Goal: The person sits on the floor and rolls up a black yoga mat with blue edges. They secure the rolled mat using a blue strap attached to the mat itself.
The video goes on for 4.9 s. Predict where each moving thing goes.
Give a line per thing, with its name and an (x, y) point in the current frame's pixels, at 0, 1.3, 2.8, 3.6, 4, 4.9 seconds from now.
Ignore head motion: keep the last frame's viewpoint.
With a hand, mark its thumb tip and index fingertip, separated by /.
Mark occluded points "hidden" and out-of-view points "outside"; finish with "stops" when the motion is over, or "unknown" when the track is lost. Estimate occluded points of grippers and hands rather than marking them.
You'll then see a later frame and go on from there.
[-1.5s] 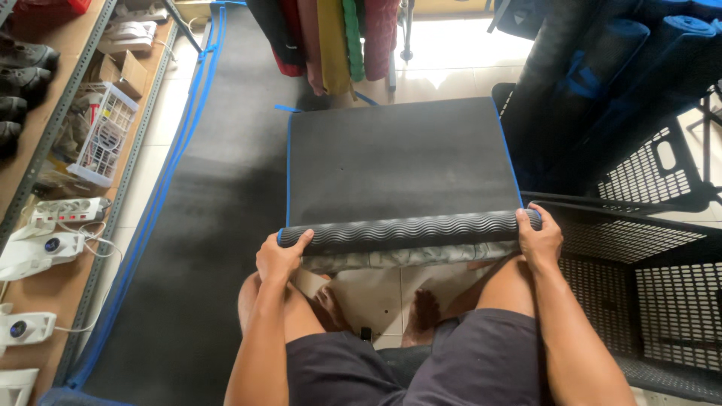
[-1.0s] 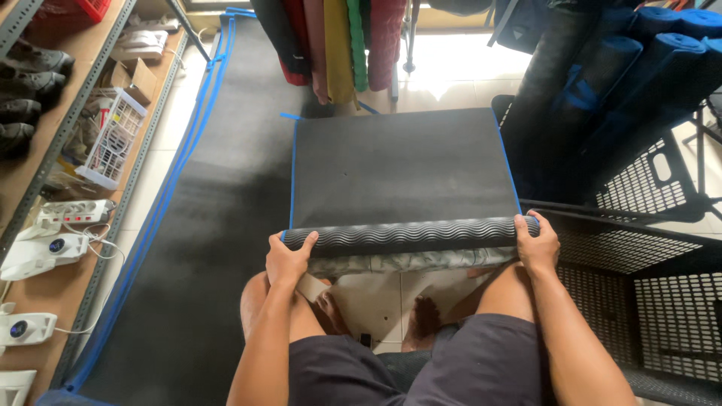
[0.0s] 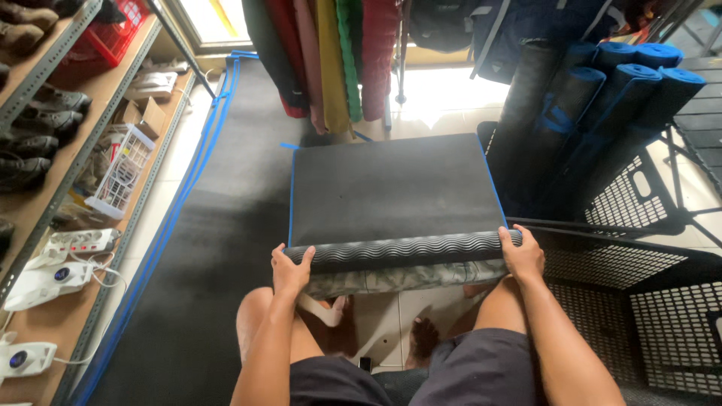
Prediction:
left hand: (313, 249)/(283, 246) (341, 271)/(332, 240) (361, 260)/(332, 244) (367, 254)/(344, 238) (387, 267)/(373, 234) (392, 279)/(369, 252)
right hand: (502, 228)/(515, 226) (485, 229)/(486, 223) (438, 258)/(453, 237) (416, 264)/(432, 235) (416, 256)/(428, 225) (414, 276)/(419, 243)

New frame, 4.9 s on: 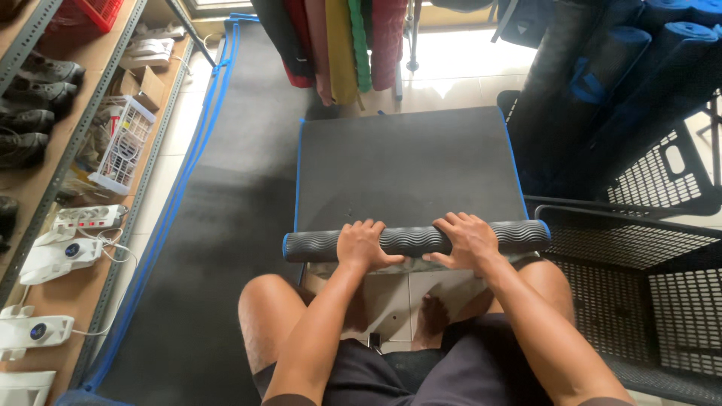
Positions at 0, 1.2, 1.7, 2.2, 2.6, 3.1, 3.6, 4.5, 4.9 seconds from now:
left hand: (406, 262)/(381, 233) (361, 262)/(339, 229) (367, 253)/(337, 226) (366, 251)/(339, 220) (371, 259)/(342, 238) (372, 256)/(342, 236) (401, 259)/(385, 229) (409, 262)/(385, 235) (408, 265)/(384, 235)
right hand: (428, 259)/(435, 224) (463, 255)/(477, 220) (460, 250)/(475, 215) (459, 248)/(476, 215) (460, 254)/(475, 231) (419, 265)/(431, 228) (421, 261)/(430, 226) (420, 257)/(428, 229) (457, 262)/(476, 226)

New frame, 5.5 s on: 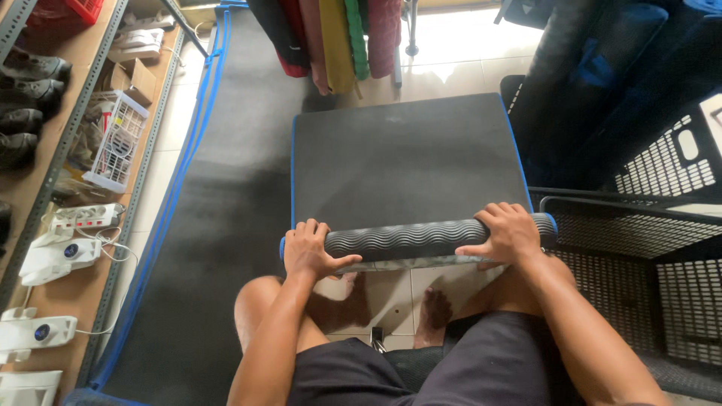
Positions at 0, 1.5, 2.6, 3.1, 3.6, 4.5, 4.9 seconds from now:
left hand: (357, 260)/(326, 236) (359, 265)/(329, 241) (403, 261)/(406, 225) (395, 256)/(391, 227) (409, 259)/(393, 228) (364, 262)/(348, 226) (346, 265)/(326, 220)
right hand: (459, 252)/(478, 220) (438, 258)/(451, 221) (411, 265)/(414, 226) (413, 259)/(414, 224) (411, 252)/(417, 223) (459, 253)/(474, 215) (459, 253)/(475, 215)

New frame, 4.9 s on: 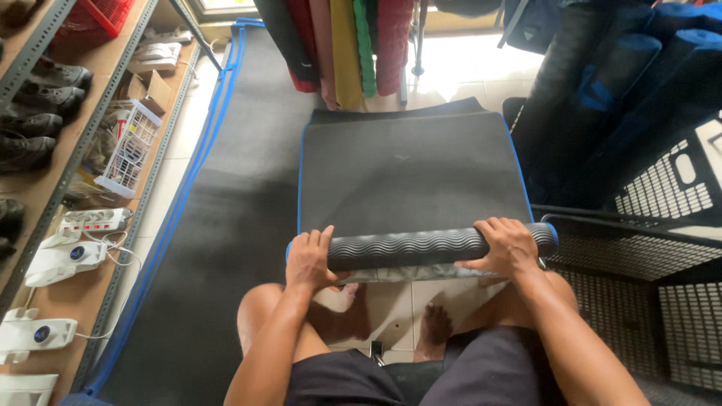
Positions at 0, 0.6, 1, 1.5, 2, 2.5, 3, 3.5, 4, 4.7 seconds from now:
left hand: (348, 274)/(331, 229) (352, 275)/(335, 248) (352, 276)/(336, 247) (356, 277)/(346, 239) (394, 270)/(393, 237) (404, 274)/(390, 241) (407, 275)/(390, 242) (407, 275)/(392, 241) (362, 276)/(337, 239) (361, 276)/(344, 236)
right hand: (460, 265)/(476, 228) (457, 259)/(478, 236) (445, 265)/(463, 235) (406, 275)/(420, 237) (410, 275)/(419, 237) (400, 267)/(417, 241) (409, 267)/(420, 236) (457, 271)/(474, 232) stops

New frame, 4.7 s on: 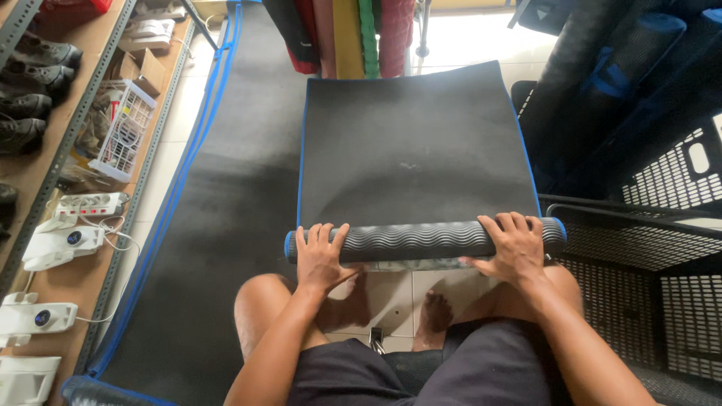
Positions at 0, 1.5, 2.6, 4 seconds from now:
left hand: (363, 268)/(346, 227) (381, 261)/(356, 232) (408, 258)/(402, 228) (370, 269)/(351, 228)
right hand: (467, 262)/(480, 219) (414, 266)/(428, 225) (414, 252)/(420, 226) (469, 260)/(493, 225)

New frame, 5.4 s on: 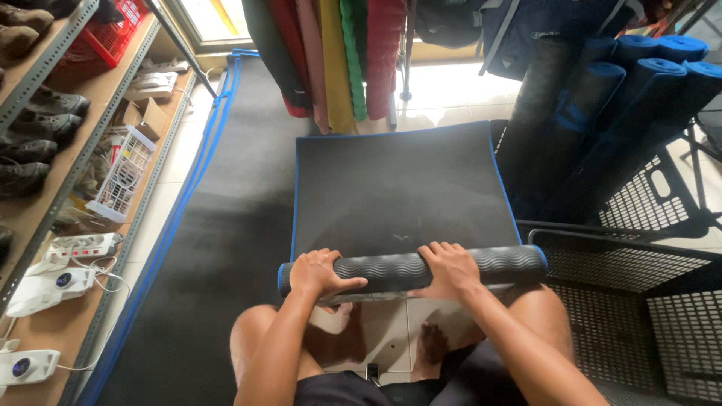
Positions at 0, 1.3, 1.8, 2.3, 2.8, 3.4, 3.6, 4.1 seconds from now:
left hand: (364, 285)/(339, 266) (374, 290)/(355, 259) (352, 290)/(326, 265) (350, 301)/(329, 264) (349, 296)/(331, 260) (342, 269)/(324, 263) (317, 259)/(301, 261) (298, 261)/(283, 257)
right hand: (414, 297)/(420, 253) (409, 294)/(420, 259) (441, 295)/(447, 251) (467, 290)/(476, 250) (458, 280)/(475, 247) (457, 269)/(475, 252) stops

